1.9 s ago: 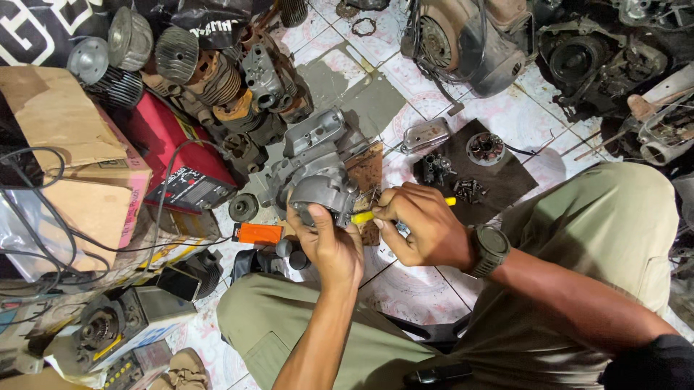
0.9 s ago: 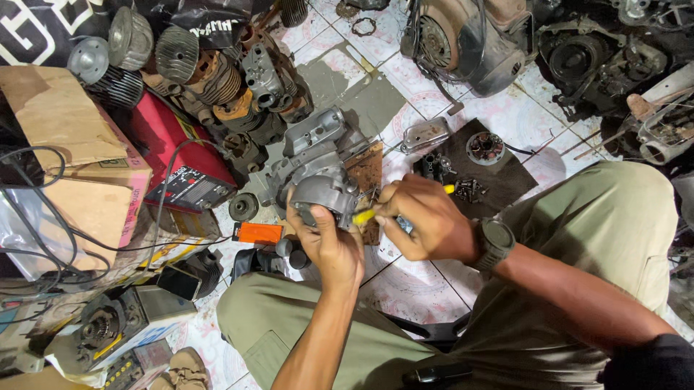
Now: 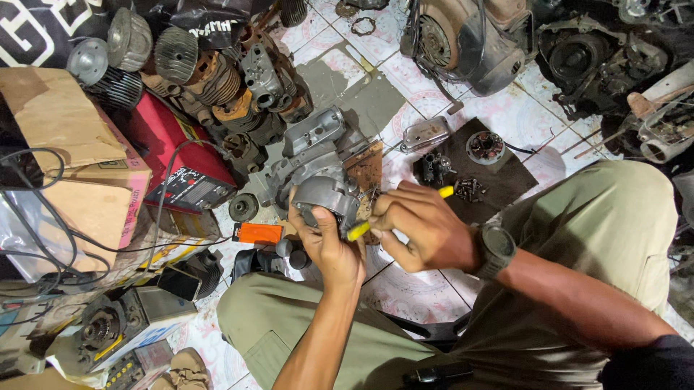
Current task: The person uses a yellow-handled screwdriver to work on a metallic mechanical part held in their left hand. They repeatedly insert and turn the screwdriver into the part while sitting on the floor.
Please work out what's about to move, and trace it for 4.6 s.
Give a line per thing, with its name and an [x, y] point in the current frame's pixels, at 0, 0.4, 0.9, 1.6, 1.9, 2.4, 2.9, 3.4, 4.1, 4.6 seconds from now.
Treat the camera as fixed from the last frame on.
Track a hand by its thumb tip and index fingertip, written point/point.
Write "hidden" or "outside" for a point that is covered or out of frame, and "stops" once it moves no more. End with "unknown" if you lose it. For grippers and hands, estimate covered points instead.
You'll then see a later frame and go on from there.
grey metal engine cover: [325, 198] [324, 200] [322, 199] [325, 198] [320, 198] [317, 199] [319, 198] [317, 198] [328, 187] [351, 181]
yellow-handled tool: [361, 229] [366, 216] [364, 215] [364, 217] [364, 212] [361, 215] [364, 209] [363, 220] [372, 199] [390, 161]
left hand: [312, 208]/[290, 190] [313, 209]/[290, 190] [316, 209]/[289, 189] [316, 211]/[293, 190] [314, 208]/[286, 191] [308, 212]/[279, 194] [318, 208]/[283, 190] [311, 210]/[278, 191] [320, 192]/[298, 177] [363, 196]/[329, 189]
right hand: [375, 228]/[378, 232] [381, 217]/[384, 219] [382, 220]/[384, 222] [380, 220]/[385, 221] [376, 227]/[385, 225] [373, 236]/[385, 232] [373, 228]/[381, 224] [371, 238]/[381, 233] [379, 220]/[388, 218] [398, 177]/[406, 173]

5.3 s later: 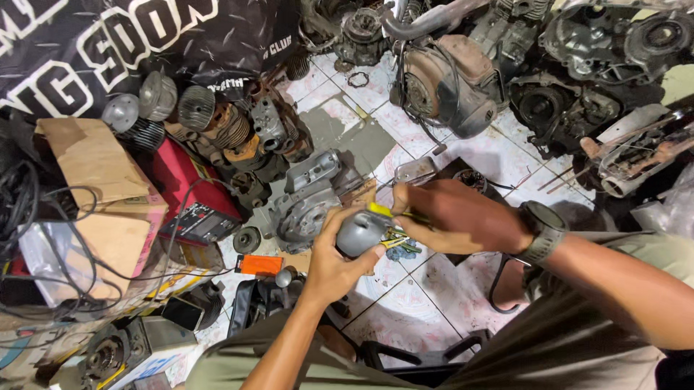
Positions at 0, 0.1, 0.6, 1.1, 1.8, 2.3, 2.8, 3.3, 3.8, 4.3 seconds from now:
grey metal engine cover: [360, 234] [360, 232] [364, 226] [365, 238] [364, 235] [370, 236] stops
yellow-handled tool: [382, 210] [380, 212] [385, 213] [391, 202] [379, 220] [390, 212] [385, 236] [394, 213] [387, 228] [391, 217]
left hand: [384, 251]/[363, 210] [382, 247]/[361, 213] [386, 237]/[353, 212] [396, 244]/[364, 209] [391, 241]/[359, 211] [398, 237]/[365, 211] stops
right hand: [403, 225]/[401, 220] [402, 217]/[398, 211] [406, 215]/[405, 213] [407, 198]/[407, 198] [401, 218]/[392, 217] [413, 205]/[409, 210] [409, 225]/[396, 230] [414, 208]/[413, 213] [412, 226]/[401, 227] [416, 216]/[406, 218]

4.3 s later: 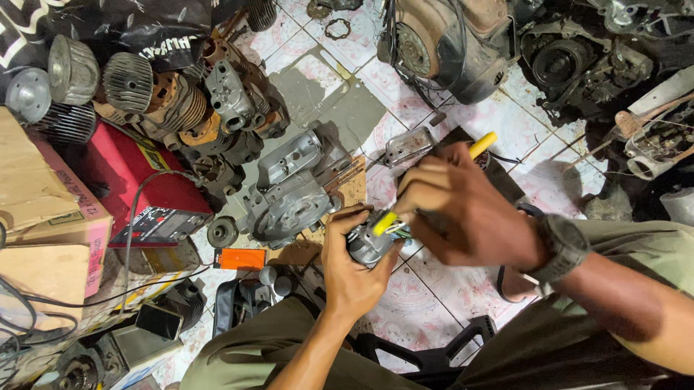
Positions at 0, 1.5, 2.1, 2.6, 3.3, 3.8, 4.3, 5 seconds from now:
yellow-handled tool: [386, 222] [380, 232] [378, 238] [383, 220] [381, 222] [379, 229] [385, 218] [386, 220]
right hand: [412, 221]/[402, 223] [404, 233]/[398, 232] [405, 233]/[394, 236] [406, 220]/[401, 223] [400, 219]/[399, 221] [398, 224]/[406, 233] [406, 216]/[406, 222] [403, 212]/[405, 219]

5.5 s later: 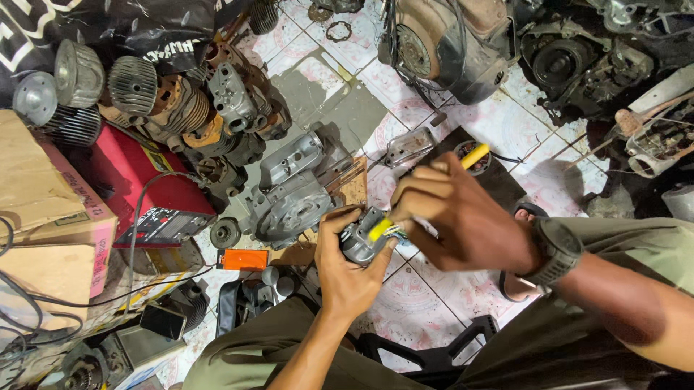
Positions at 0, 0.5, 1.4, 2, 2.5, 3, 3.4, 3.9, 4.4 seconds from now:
yellow-handled tool: [381, 229] [383, 225] [386, 213] [386, 218] [386, 224] [386, 227] [385, 226] [385, 226] [383, 233]
left hand: [391, 239]/[356, 214] [393, 242]/[359, 216] [392, 242]/[359, 214] [394, 250]/[367, 218] [396, 255]/[371, 220] [400, 254]/[372, 221] [404, 254]/[374, 223] [399, 254]/[373, 221] [394, 250]/[366, 219]
right hand: [404, 221]/[405, 230] [406, 225]/[403, 228] [405, 208]/[406, 210] [411, 212]/[406, 216] [405, 215]/[405, 223] [411, 222]/[405, 229] [411, 220]/[404, 227] [405, 220]/[405, 225] [412, 226]/[403, 233]

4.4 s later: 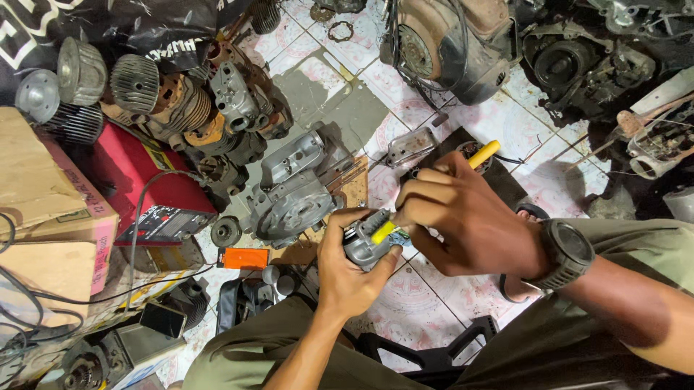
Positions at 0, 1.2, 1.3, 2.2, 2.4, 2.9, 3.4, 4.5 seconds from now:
yellow-handled tool: [384, 232] [388, 214] [383, 227] [378, 231] [384, 215] [382, 218] [377, 230] [380, 221]
right hand: [413, 224]/[404, 231] [409, 207]/[408, 210] [403, 224]/[402, 229] [400, 223]/[402, 230] [408, 213]/[403, 216] [407, 214]/[404, 223] [401, 223]/[400, 228] [402, 215]/[402, 222]

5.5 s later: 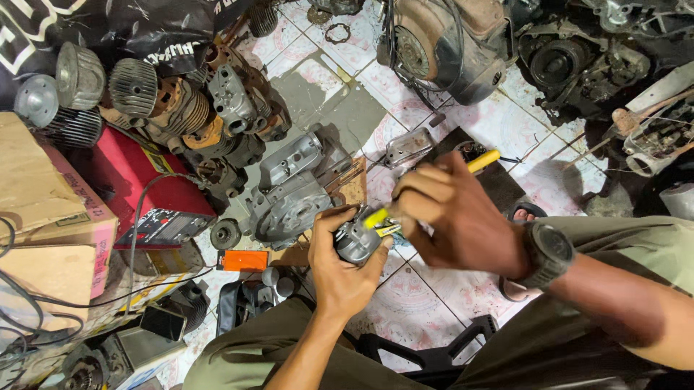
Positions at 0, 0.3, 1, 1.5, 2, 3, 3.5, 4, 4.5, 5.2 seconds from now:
yellow-handled tool: [377, 218] [377, 219] [379, 210] [377, 221] [377, 217] [374, 224] [380, 207] [373, 226] [389, 188] [376, 209]
left hand: [386, 240]/[352, 215] [389, 240]/[356, 214] [384, 240]/[352, 214] [387, 240]/[353, 215] [386, 240]/[352, 215] [387, 240]/[353, 215] [384, 240]/[351, 214] [387, 240]/[354, 214] [359, 252]/[347, 208] [342, 239]/[354, 230]
right hand: [403, 212]/[396, 218] [397, 214]/[397, 220] [403, 205]/[401, 213] [405, 215]/[402, 226] [403, 211]/[396, 219] [399, 217]/[395, 225] [404, 202]/[404, 210] [398, 219]/[393, 229] [410, 188]/[408, 188] [402, 205]/[395, 205]

